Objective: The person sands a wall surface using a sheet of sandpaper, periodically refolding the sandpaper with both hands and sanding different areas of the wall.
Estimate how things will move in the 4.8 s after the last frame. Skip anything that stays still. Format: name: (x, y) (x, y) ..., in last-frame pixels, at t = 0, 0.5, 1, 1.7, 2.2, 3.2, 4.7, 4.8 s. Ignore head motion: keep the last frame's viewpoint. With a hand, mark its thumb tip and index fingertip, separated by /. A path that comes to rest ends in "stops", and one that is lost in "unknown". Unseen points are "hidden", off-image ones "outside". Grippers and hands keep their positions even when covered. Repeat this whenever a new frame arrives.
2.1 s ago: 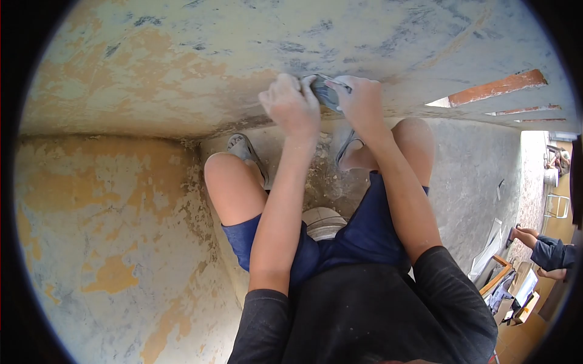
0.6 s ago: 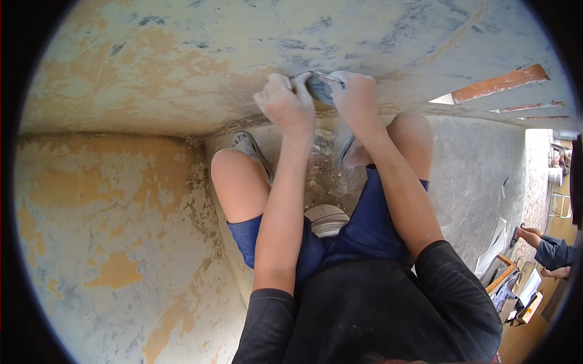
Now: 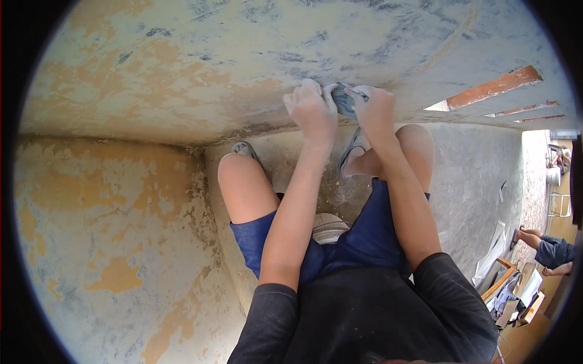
folded gray sandpaper sheet: (343, 100) (343, 99) (348, 100) (307, 96) (298, 98) (309, 97) (314, 142) (315, 144)
left hand: (330, 83)/(320, 91) (326, 80)/(315, 90) (338, 81)/(324, 90) (293, 83)/(278, 97) (284, 85)/(267, 98) (293, 84)/(280, 96) (291, 110)/(285, 113) (300, 120)/(297, 123)
right hand: (347, 88)/(349, 87) (345, 86)/(347, 88) (354, 87)/(354, 90) (310, 87)/(314, 89) (305, 90)/(307, 91) (316, 88)/(318, 90) (331, 128)/(325, 128) (329, 133)/(325, 136)

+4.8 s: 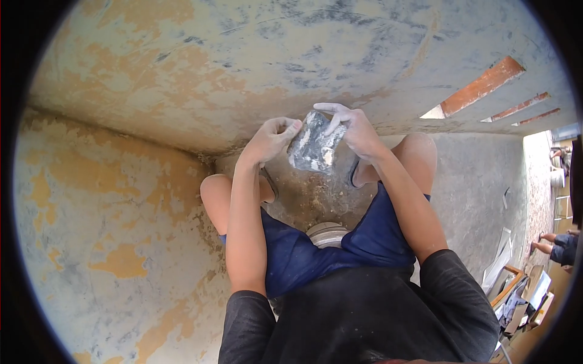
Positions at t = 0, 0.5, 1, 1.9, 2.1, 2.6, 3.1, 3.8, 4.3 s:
folded gray sandpaper sheet: (316, 143) (316, 129) (316, 121) outside outside outside outside outside outside
left hand: (303, 122)/(301, 126) (304, 122)/(300, 123) (303, 115)/(300, 117) (231, 77)/(179, 82) (231, 73)/(165, 79) (230, 74)/(157, 81) (239, 71)/(162, 78) unknown
right hand: (328, 133)/(324, 135) (341, 97)/(313, 104) (320, 111)/(302, 102) outside (186, 1)/outside outside outside outside outside

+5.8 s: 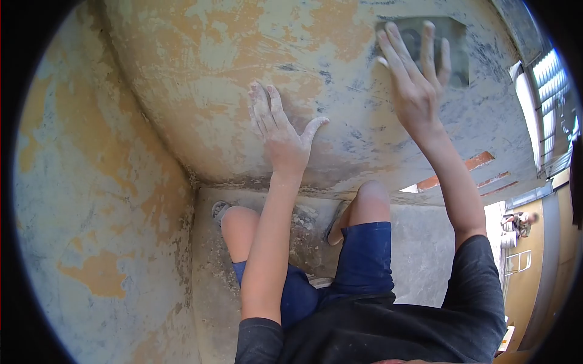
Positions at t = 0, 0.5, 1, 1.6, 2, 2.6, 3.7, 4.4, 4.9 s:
folded gray sandpaper sheet: (424, 52) (416, 26) (413, 27) (421, 53) (418, 56) (418, 22) (419, 32) stops
left hand: (329, 122)/(270, 86) (328, 120)/(271, 86) (333, 134)/(295, 91) (337, 136)/(303, 92) unknown
right hand: (380, 62)/(381, 32) (366, 39)/(361, 7) (368, 39)/(366, 6) (378, 60)/(379, 30) (378, 62)/(377, 32) (363, 37)/(362, 6) (367, 40)/(367, 6) (369, 41)/(369, 9) (371, 51)/(370, 25)

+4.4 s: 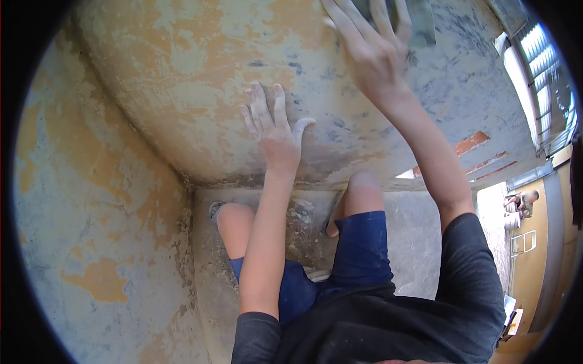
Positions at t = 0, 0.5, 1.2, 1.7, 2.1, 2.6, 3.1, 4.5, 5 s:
folded gray sandpaper sheet: (386, 14) (388, 12) (383, 10) (378, 8) (377, 12) (392, 36) (387, 18) (377, 18) (386, 38)
right hand: (333, 26)/outside (338, 36)/(332, 10) (328, 23)/outside (339, 33)/(332, 12) (338, 40)/(330, 15) (350, 55)/(340, 30) (345, 37)/(334, 8) (332, 42)/(323, 17) (347, 56)/(337, 30)

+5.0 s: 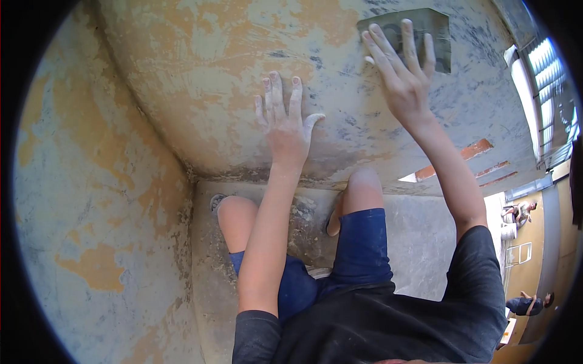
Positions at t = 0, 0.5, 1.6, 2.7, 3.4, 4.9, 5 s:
folded gray sandpaper sheet: (405, 42) (402, 37) (405, 36) (395, 15) (392, 42) (394, 43) (382, 83)
right hand: (366, 55)/(359, 29) (364, 49)/(358, 21) (365, 46)/(362, 19) (347, 30)/(343, 0) (348, 49)/(346, 20) (351, 53)/(352, 24) (347, 96)/(348, 72)

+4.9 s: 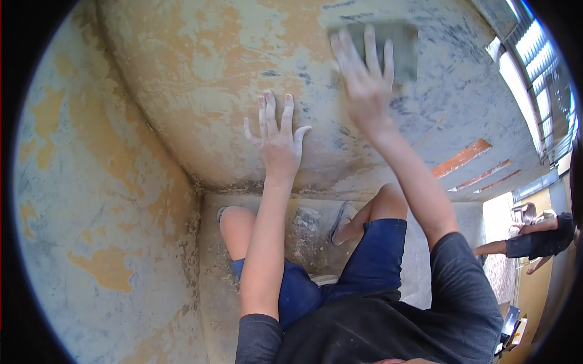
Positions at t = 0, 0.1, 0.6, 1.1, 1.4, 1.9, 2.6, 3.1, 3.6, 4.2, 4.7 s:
folded gray sandpaper sheet: (374, 54) (368, 92) (317, 163) (303, 156) (300, 164) (282, 159) (287, 173) (293, 159) (303, 158) (278, 175) (267, 180)
dusty gray sandpaper piece: (306, 219) (306, 219) (306, 219) (306, 219) (306, 219) (306, 219) (306, 219) (307, 218) (306, 226) (299, 212) (309, 202)
left hand: (307, 126)/(287, 96) (307, 125)/(287, 97) (324, 150)/(320, 139) (304, 133)/(294, 129) (303, 145)/(295, 133) (275, 141)/(270, 140) (289, 165)/(281, 164) (293, 161)/(284, 159) (302, 160)/(293, 157) (278, 178)/(269, 170) (267, 184)/(259, 175)
right hand: (336, 67)/(333, 40) (337, 108)/(335, 85) (326, 152)/(320, 151) (318, 147)/(310, 143) (304, 154)/(298, 153) (298, 154)/(292, 148) (306, 199)/(300, 194) (311, 225)/(312, 219) (310, 221)/(314, 216) (306, 204)/(303, 204) (321, 194)/(317, 193)

